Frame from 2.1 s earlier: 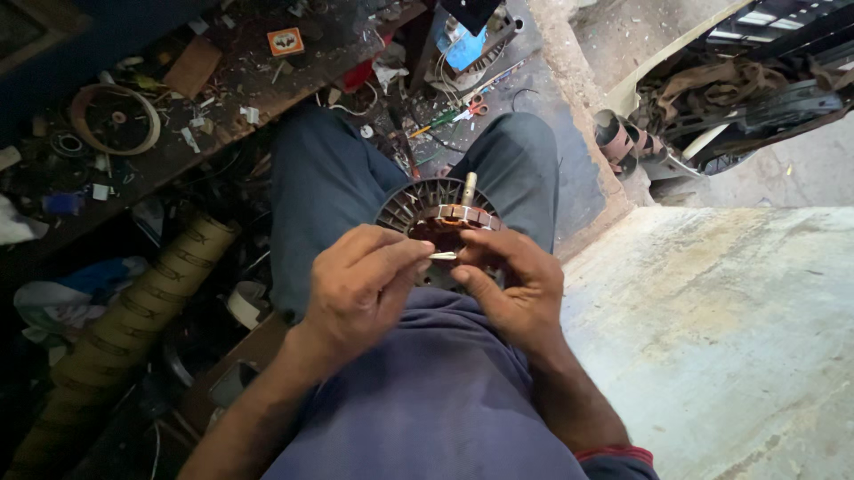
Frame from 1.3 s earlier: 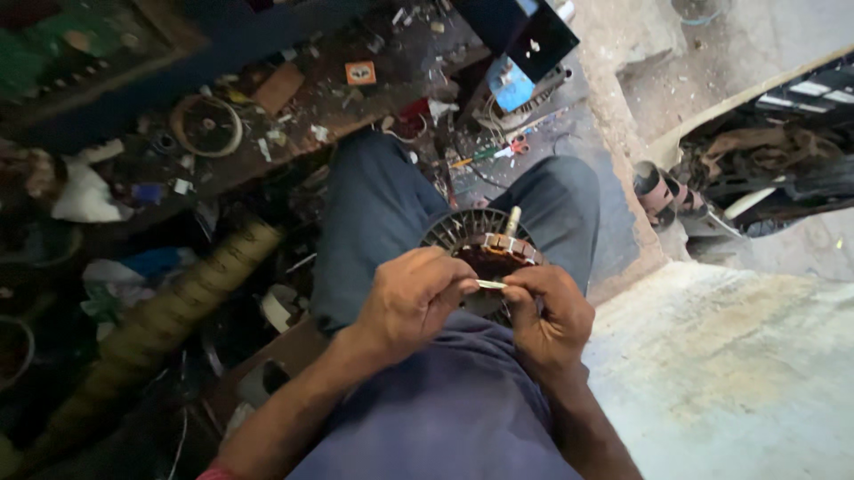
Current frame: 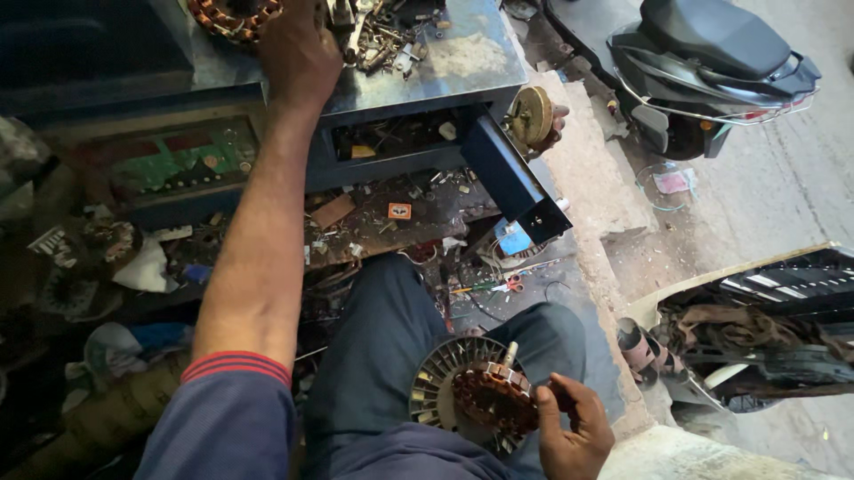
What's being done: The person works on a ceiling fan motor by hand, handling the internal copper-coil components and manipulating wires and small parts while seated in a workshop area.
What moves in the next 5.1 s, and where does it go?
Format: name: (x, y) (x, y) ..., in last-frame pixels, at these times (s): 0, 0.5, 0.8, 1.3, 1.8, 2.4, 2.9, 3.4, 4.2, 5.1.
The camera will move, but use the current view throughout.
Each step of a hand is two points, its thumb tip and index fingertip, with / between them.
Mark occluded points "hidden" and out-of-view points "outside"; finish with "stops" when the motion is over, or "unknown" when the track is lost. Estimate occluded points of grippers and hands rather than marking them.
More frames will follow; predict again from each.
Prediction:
copper-wound fan stator with shaft: (495, 397) (494, 396) (495, 398) (495, 397) (498, 399) (504, 372) (512, 376) (518, 367) (508, 371) (518, 376)
left hand: (321, 24)/outside (328, 30)/(322, 3) (323, 18)/outside (325, 25)/(322, 17) (319, 77)/(322, 68) (472, 374)/(483, 361) (483, 380)/(500, 366) (501, 392)/(520, 372) (319, 266)/(306, 242) (423, 112)/(429, 87)
right hand: (545, 390)/(557, 378) (543, 389)/(556, 377) (541, 387)/(553, 374) (543, 389)/(554, 376) (553, 392)/(562, 378) (529, 386)/(538, 370) (524, 398)/(534, 372) (515, 388)/(525, 357) (523, 373)/(532, 341) (535, 377)/(544, 347)

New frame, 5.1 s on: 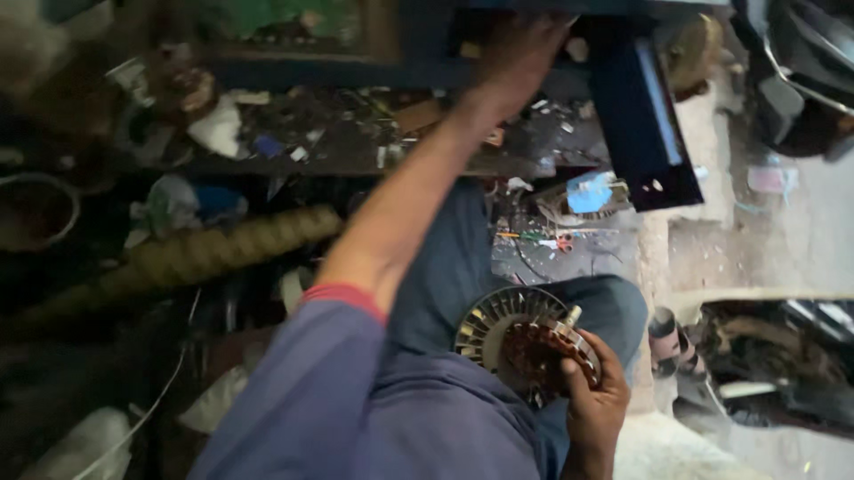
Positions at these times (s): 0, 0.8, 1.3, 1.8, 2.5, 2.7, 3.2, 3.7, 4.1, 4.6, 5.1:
copper-wound fan stator with shaft: (551, 353) (554, 344) (557, 340) (558, 339) (559, 340) (559, 343) (562, 342) (562, 340) (561, 337) (559, 339) (558, 344)
left hand: (550, 43)/(568, 15) (295, 113)/(307, 86) (284, 121)/(295, 99) (279, 141)/(301, 117) (295, 133)/(305, 110) (303, 161)/(295, 136) (339, 114)/(332, 96) (268, 139)/(247, 120) (288, 141)/(274, 131) (297, 112)/(296, 105) (304, 116)/(306, 111)
right hand: (566, 359)/(584, 334) (568, 347)/(587, 323) (571, 344)/(590, 320) (573, 346)/(592, 321) (575, 345)/(592, 322) (576, 345)/(594, 320) (578, 344)/(596, 320) (580, 345)/(598, 322) (576, 341)/(594, 318) (574, 346)/(594, 321) (571, 346)/(590, 321)

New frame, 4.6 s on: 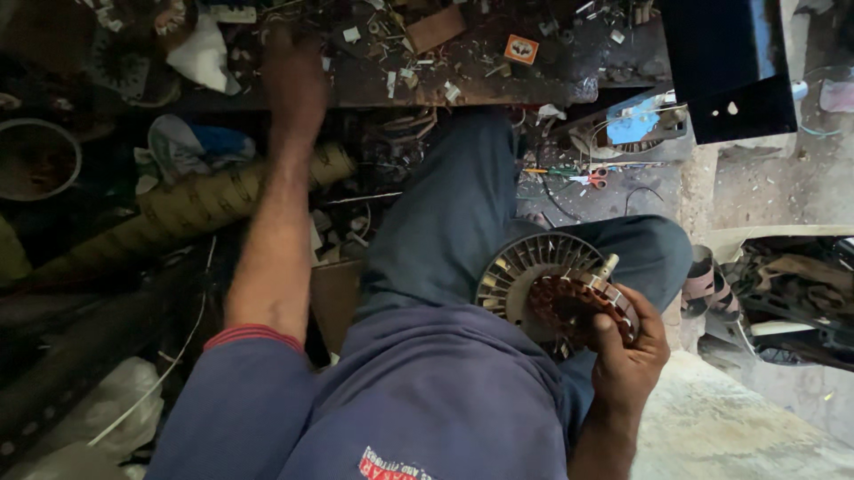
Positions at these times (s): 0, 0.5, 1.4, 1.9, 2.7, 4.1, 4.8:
copper-wound fan stator with shaft: (583, 308) (582, 313) (563, 322) stops
left hand: (306, 45)/(306, 38) (315, 51)/(317, 45) (529, 349)/(548, 331) (538, 343)/(557, 313) (533, 334)/(538, 323) (530, 337)/(543, 327) (523, 342)/(531, 326)
right hand: (600, 315)/(623, 291) (597, 316)/(620, 291) (539, 360)/(553, 342) (552, 353)/(559, 344) (549, 355)/(549, 342) (540, 362)/(543, 344) (543, 360)/(542, 345)

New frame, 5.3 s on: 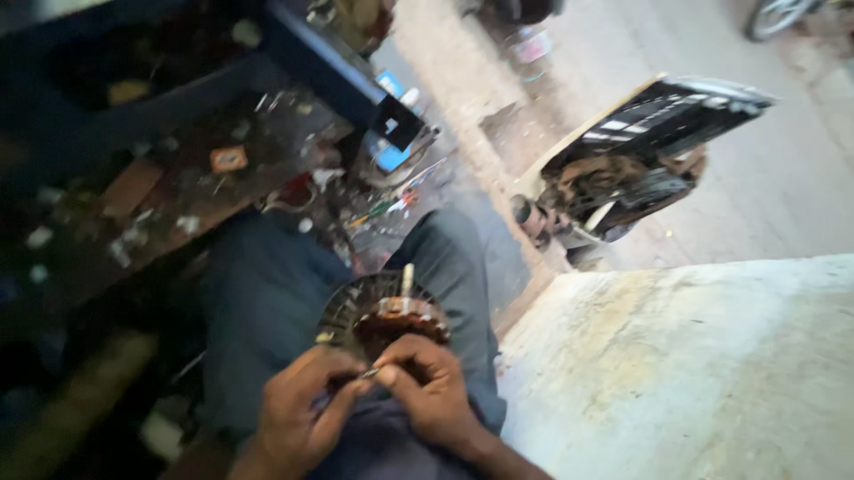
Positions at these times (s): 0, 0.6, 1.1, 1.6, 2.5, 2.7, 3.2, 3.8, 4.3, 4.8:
copper-wound fan stator with shaft: (403, 328) (403, 328) (405, 335) (403, 339) (382, 313) (384, 313) stops
orange matchbox: (228, 159) (228, 159) (228, 159) (228, 159) (228, 159) (228, 159) (224, 156) (139, 152) stops
left hand: (363, 382)/(354, 370) (336, 380)/(328, 368) unknown
right hand: (384, 372)/(381, 370) (384, 378)/(381, 370) (430, 348)/(436, 336) (425, 343)/(434, 331) (375, 339)/(385, 286) (370, 337)/(382, 283) (371, 336)/(385, 285) stops

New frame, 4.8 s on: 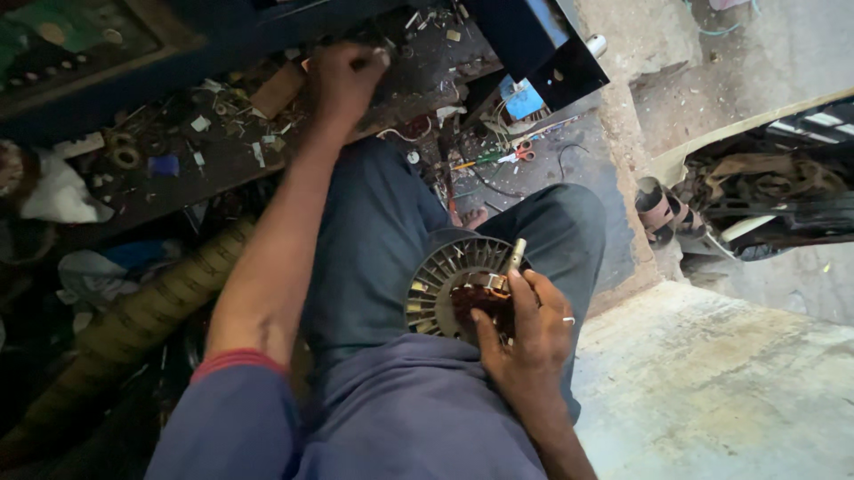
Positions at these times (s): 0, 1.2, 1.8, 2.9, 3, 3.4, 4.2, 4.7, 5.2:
round metal washer: (382, 56) (456, 353) (460, 361) (543, 325) (525, 333) (466, 346) (460, 334) stops
left hand: (386, 62)/(380, 64) (451, 372)/(461, 344) (452, 379)/(464, 354) (407, 225)/(412, 207) (355, 154)/(356, 144) (323, 86)/(325, 83) (321, 90)/(320, 77) (338, 110)/(333, 102) (335, 113)/(336, 95)
right hand: (480, 313)/(515, 274) (475, 348)/(460, 345) (469, 359)/(461, 346) (546, 335)/(552, 326) (523, 342)/(528, 333) (463, 355)/(468, 350) (461, 346)/(462, 339) stops

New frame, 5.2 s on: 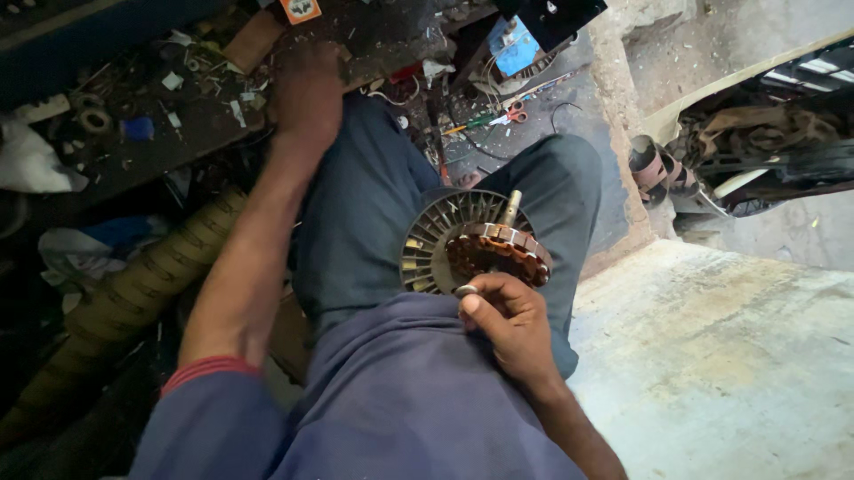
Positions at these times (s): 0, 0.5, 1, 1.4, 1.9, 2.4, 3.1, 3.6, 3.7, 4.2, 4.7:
copper-wound fan stator with shaft: (499, 256) (499, 256) (499, 256) (499, 256) (499, 256) (499, 256) (499, 256) (499, 256) (499, 256) (486, 258) (476, 304)
small metal screw: hidden hidden hidden (459, 291) hidden hidden (473, 315) (447, 282) (442, 275) (415, 241) (489, 210)
round metal washer: (466, 289) (468, 279) (463, 287) (461, 288) (460, 317) (462, 314) (475, 315) (474, 312) (468, 305) (414, 240) (491, 209)
left hand: (326, 70)/(326, 50) (449, 291)/(449, 267) (456, 298)/(451, 276) (448, 300)/(441, 273) (450, 324)/(455, 316) (452, 325)/(463, 320) (470, 328)/(475, 283) (471, 327)/(475, 313) (460, 322)/(459, 302) (397, 250)/(403, 236) (482, 219)/(483, 208)
right hand: (468, 300)/(466, 292) (479, 291)/(465, 278) (470, 297)/(462, 284) (474, 304)/(462, 295) (463, 317)/(454, 312) (462, 309)/(452, 303) (473, 307)/(449, 298) (478, 305)/(449, 292) (480, 306)/(456, 291) (475, 272)/(489, 246) (458, 335)/(461, 318)

